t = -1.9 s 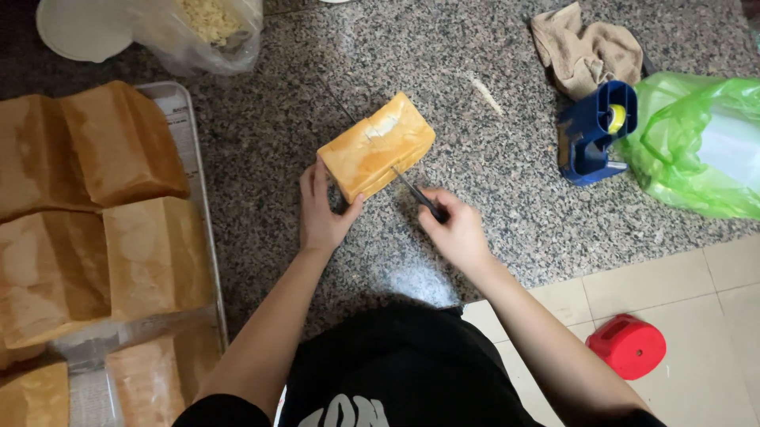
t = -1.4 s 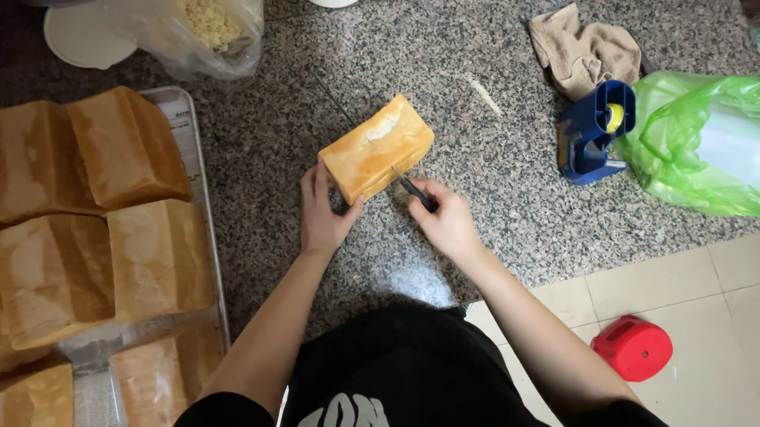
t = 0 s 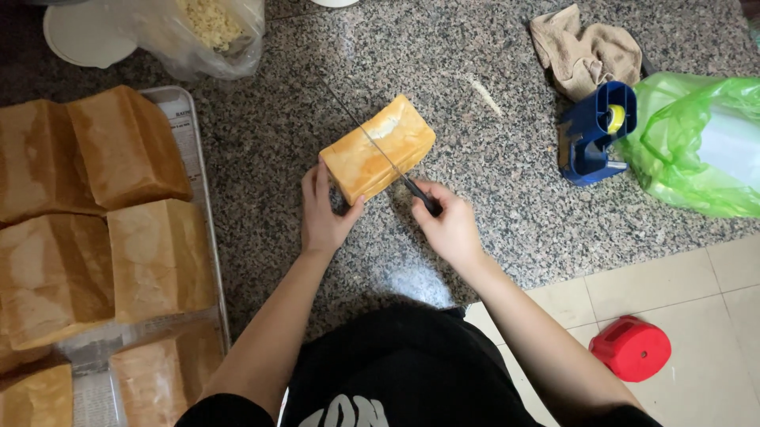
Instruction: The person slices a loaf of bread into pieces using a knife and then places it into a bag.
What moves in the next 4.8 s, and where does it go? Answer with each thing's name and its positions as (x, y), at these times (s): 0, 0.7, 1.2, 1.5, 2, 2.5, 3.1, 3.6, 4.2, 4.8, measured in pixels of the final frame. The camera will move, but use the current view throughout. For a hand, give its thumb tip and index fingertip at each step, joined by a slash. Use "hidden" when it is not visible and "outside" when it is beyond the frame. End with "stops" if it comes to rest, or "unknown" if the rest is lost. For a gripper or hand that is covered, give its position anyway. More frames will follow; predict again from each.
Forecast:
black-handled bread knife: (395, 168) (408, 189) (392, 165) (409, 189) (414, 194) (388, 164) (407, 187) (413, 194) (383, 156) (416, 198)
right hand: (418, 205)/(413, 190) (429, 225)/(426, 208) (412, 202)/(408, 186) (431, 227)/(428, 212) (439, 230)/(435, 214) (412, 201)/(407, 186) (429, 222)/(425, 209) (434, 229)/(429, 213) (407, 195)/(403, 180) (439, 233)/(434, 219)

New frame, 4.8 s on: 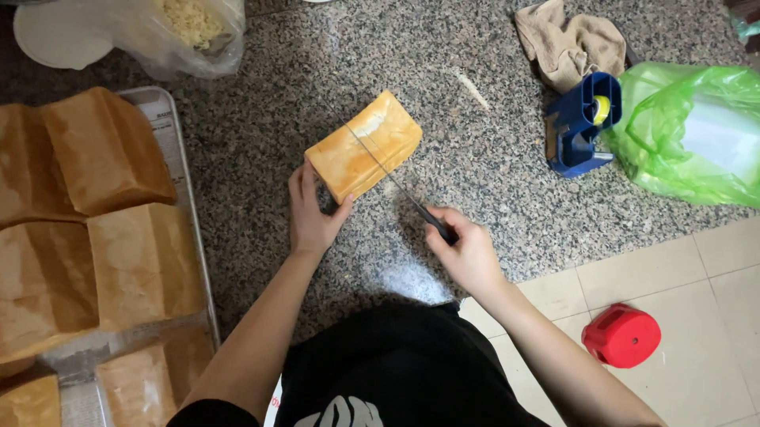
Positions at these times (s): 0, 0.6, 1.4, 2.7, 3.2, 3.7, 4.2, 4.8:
black-handled bread knife: (406, 196) (381, 162) (406, 193) (390, 173) (406, 193) (375, 155) (390, 175) (402, 189)
right hand: (430, 231)/(425, 216) (403, 199)/(399, 186) (429, 229)/(423, 213) (413, 208)/(409, 194) (428, 229)/(423, 214) (397, 192)/(394, 177) (414, 214)/(409, 201) (423, 224)/(419, 210)

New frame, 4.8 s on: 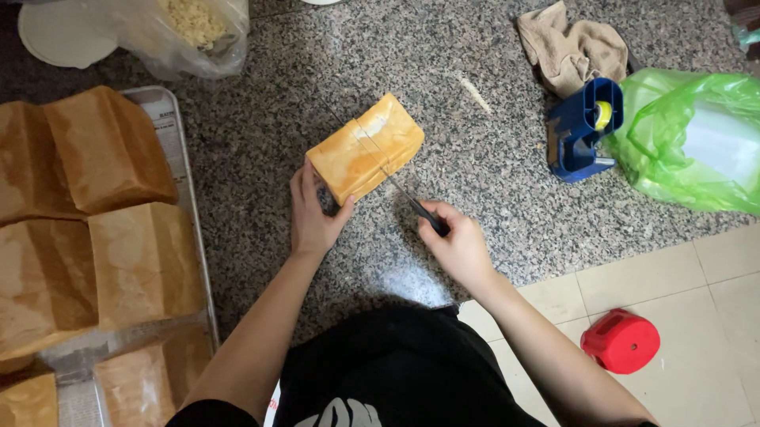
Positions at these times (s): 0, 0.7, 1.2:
black-handled bread knife: (401, 190) (392, 176) (396, 185)
right hand: (422, 225)/(418, 211) (405, 201)/(400, 185) (421, 222)/(415, 202)

